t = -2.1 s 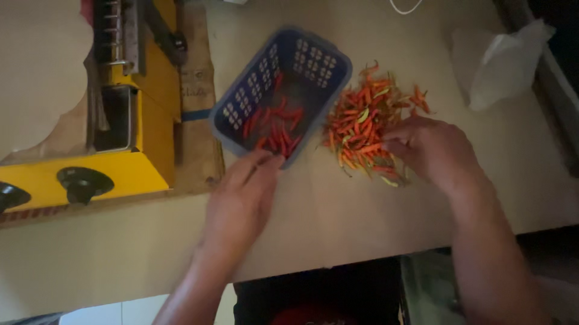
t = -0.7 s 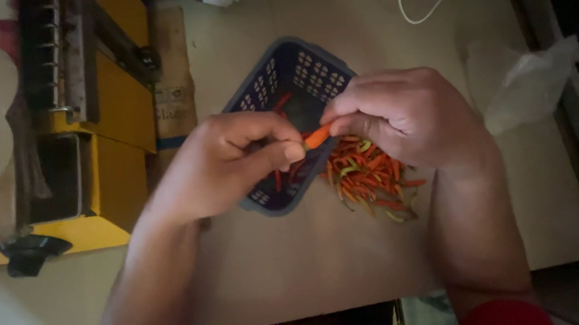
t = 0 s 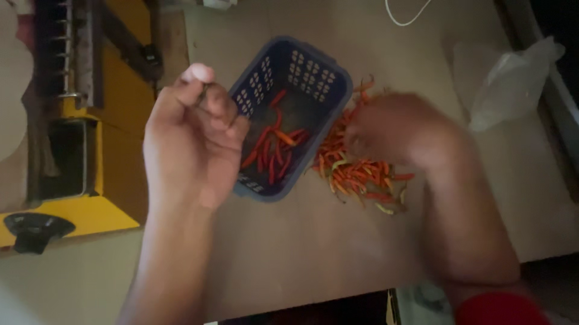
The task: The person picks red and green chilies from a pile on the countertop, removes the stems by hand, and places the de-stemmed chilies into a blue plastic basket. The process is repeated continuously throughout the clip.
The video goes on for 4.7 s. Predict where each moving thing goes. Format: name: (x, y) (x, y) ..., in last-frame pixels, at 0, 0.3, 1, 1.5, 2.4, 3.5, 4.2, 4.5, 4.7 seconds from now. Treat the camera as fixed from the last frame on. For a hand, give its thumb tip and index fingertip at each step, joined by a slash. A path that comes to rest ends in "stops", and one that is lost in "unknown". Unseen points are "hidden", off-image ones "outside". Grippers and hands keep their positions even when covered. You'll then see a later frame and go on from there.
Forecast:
blue plastic basket: (284, 119) (274, 123) (275, 146) (264, 136) (330, 233) (263, 238) stops
red chili: hidden hidden (379, 83) (395, 63) (523, 198) (350, 216) (312, 231) hidden hidden
red chili: hidden hidden hidden hidden hidden (401, 199) (401, 199) (378, 209) (364, 215)
left hand: (193, 78)/(200, 74) (213, 75)/(223, 75) (222, 134)/(214, 140) (216, 113)/(209, 137) (288, 194)/(282, 197) (237, 257)/(246, 251) (258, 286)/(267, 289) (168, 259)/(173, 258) (161, 260)/(172, 265)
right hand: (362, 151)/(367, 149) (354, 152)/(359, 148) (375, 91)/(376, 69) (389, 73)/(394, 55) (486, 195)/(497, 199) (349, 227)/(354, 210) (311, 238)/(309, 226) (372, 186)/(376, 173) (375, 187)/(378, 181)

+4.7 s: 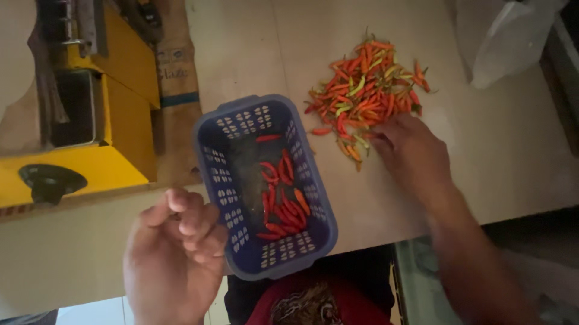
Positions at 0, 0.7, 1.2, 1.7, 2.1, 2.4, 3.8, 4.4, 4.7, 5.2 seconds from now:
red chili: (365, 150) (314, 173) hidden hidden hidden hidden hidden hidden hidden hidden
slim orange chili: (354, 153) (354, 153) (354, 153) (352, 150) (324, 190) (290, 194) hidden (292, 207) stops
thin yellowish chili: hidden hidden hidden hidden hidden hidden (284, 216) (254, 143) stops
red chili: hidden hidden hidden hidden (390, 139) (390, 139) (390, 139) (390, 139) (351, 157) (291, 184)
bunch of green chili stems: hidden hidden hidden (220, 208) (277, 197) hidden hidden hidden (171, 215) (249, 207)
left hand: (163, 202)/(175, 206) (292, 165)/(294, 174) (167, 190)/(189, 201) (202, 196)/(216, 194) (299, 198)/(305, 187) (263, 192)/(272, 199) (272, 239)/(261, 215) (155, 203)/(166, 228) (154, 207)/(172, 211) (271, 205)/(276, 206)
right hand: (375, 141)/(377, 135) (323, 182)/(328, 167) (353, 120)/(350, 124) (359, 162)/(363, 153) (336, 201)/(339, 184) (302, 198)/(302, 184) (292, 227)/(293, 208) (337, 102)/(339, 97) (349, 149)/(352, 140) (304, 194)/(296, 185)

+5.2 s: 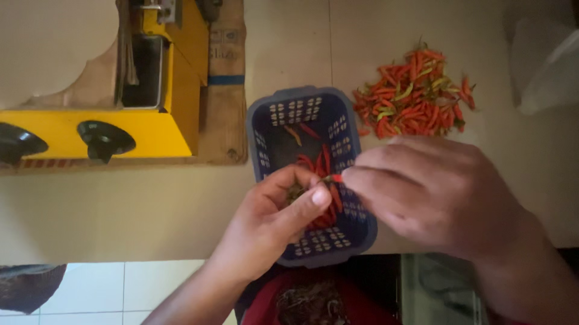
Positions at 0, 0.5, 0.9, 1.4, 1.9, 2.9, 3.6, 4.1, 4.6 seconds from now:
red chili: (337, 178) (329, 188) (331, 164) hidden hidden hidden hidden hidden hidden
pale green chili: hidden hidden hidden hidden (371, 159) (320, 139) stops
yellow-orange chili: hidden hidden hidden hidden hidden (421, 174) (330, 194) (317, 162) (317, 162)
bunch of green chili stems: (295, 192) (277, 204) (260, 214) (214, 203) (305, 186) (237, 199) hidden hidden hidden
left hand: (319, 193)/(320, 197) (314, 189)/(321, 199) (262, 189)/(265, 206) (193, 170)/(211, 186) (325, 188)/(334, 175) (222, 177)/(239, 191) (317, 204)/(326, 212) (225, 183)/(240, 194) (267, 184)/(277, 182)
right hand: (358, 189)/(355, 178) (356, 196)/(343, 187) (343, 168)/(339, 166) (404, 163)/(403, 158) (397, 158)/(395, 146) (421, 180)/(416, 169) (345, 201)/(341, 183) (452, 124)/(454, 114) (437, 154)/(441, 146)

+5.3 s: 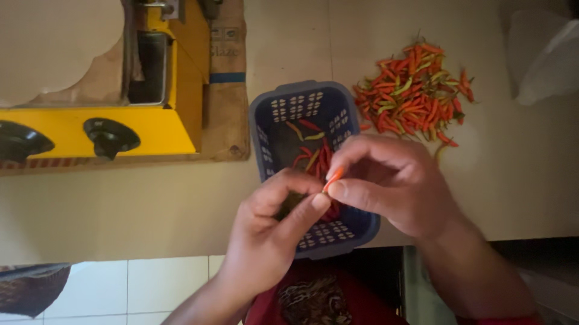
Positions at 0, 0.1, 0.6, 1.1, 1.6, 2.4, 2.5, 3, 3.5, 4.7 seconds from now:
yellow-green chili: (439, 153) (439, 153) (425, 162) (410, 171) (330, 199) (337, 188) stops
orange chili: hidden hidden hidden hidden hidden (441, 139) (448, 137) (333, 193) hidden hidden
short red-orange chili: (365, 127) (365, 127) (365, 127) (365, 127) (365, 127) (365, 127) (365, 127) (365, 127) (365, 127) (340, 181)
bunch of green chili stems: (291, 204) (286, 209) (234, 212) (297, 192) (281, 199) (252, 210) (258, 209) (286, 203) (248, 207) (297, 192)
left hand: (322, 201)/(323, 199) (318, 208)/(319, 207) (211, 171)/(239, 194) (329, 202)/(329, 183) (315, 195)/(319, 200) (247, 174)/(259, 187) (272, 181)/(277, 192) (321, 200)/(319, 194) (240, 177)/(252, 190) (327, 190)/(329, 180)
right hand: (340, 188)/(337, 176) (340, 174)/(336, 168) (445, 148)/(463, 151) (396, 175)/(403, 161) (330, 208)/(331, 188) (439, 143)/(448, 136) (449, 138)/(458, 129) (341, 202)/(345, 184) (392, 122)/(387, 116) (346, 191)/(354, 181)

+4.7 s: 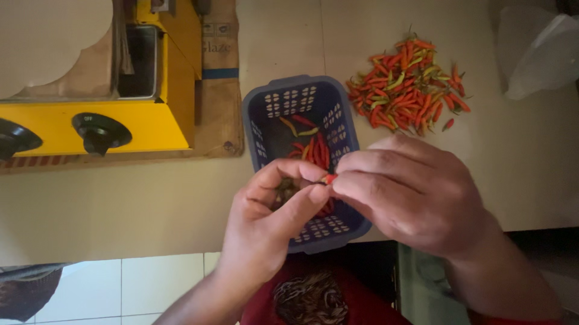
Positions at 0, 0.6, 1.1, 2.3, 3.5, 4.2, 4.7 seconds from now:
long orange chili: hidden hidden (386, 109) (316, 169) (265, 147) stops
red chili: hidden hidden hidden hidden (330, 178) (293, 183) (293, 183)
bunch of green chili stems: (286, 191) (232, 200) (252, 201) (253, 226) (278, 192) (226, 194) (223, 198)
left hand: (316, 189)/(318, 179) (212, 167)/(227, 183) (251, 170)/(264, 173) (247, 205)/(257, 216) (313, 187)/(315, 180) (200, 169)/(223, 179) (205, 169)/(221, 184)
right hand: (334, 190)/(342, 180) (367, 118)/(362, 104) (387, 127)/(389, 116) (328, 175)/(325, 154) (336, 184)/(345, 172) (446, 103)/(448, 100) (445, 129)/(443, 122)

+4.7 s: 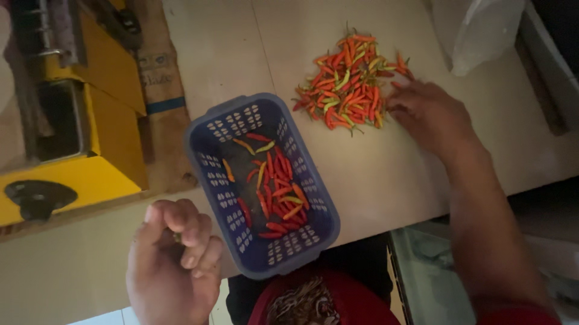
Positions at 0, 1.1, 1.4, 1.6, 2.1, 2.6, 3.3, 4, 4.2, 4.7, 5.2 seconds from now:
red-orange chili: hidden (257, 215) (260, 195) hidden hidden hidden hidden hidden hidden hidden hidden
tiny red chili: (381, 126) (381, 126) (381, 126) (389, 130) (402, 139) (411, 144) (245, 238) hidden hidden hidden hidden
slender red-orange chili: hidden hidden hidden hidden hidden hidden hidden hidden (332, 130) (339, 151) (283, 216)
bunch of green chili stems: (175, 238) hidden hidden hidden (196, 243) (202, 244) (221, 242) (201, 248) (206, 248) (221, 222) (227, 231)
left hand: (149, 214)/(169, 225) (245, 216)/(252, 213) (210, 217)/(213, 218) (155, 222)/(169, 240) (178, 215)/(196, 219) (188, 214)/(209, 207) (250, 231)/(252, 228) (184, 224)/(202, 234) (191, 222)/(207, 233) (236, 221)/(242, 209) (251, 220)/(259, 217)
right hand: (397, 114)/(394, 108) (262, 228)/(252, 218) (274, 201)/(270, 192) (350, 139)/(349, 137) (411, 140)/(412, 132) (416, 150)/(416, 142) (257, 237)/(260, 221) (339, 134)/(340, 125) (335, 137)/(337, 130) (334, 163)/(332, 146) (285, 223)/(282, 206)

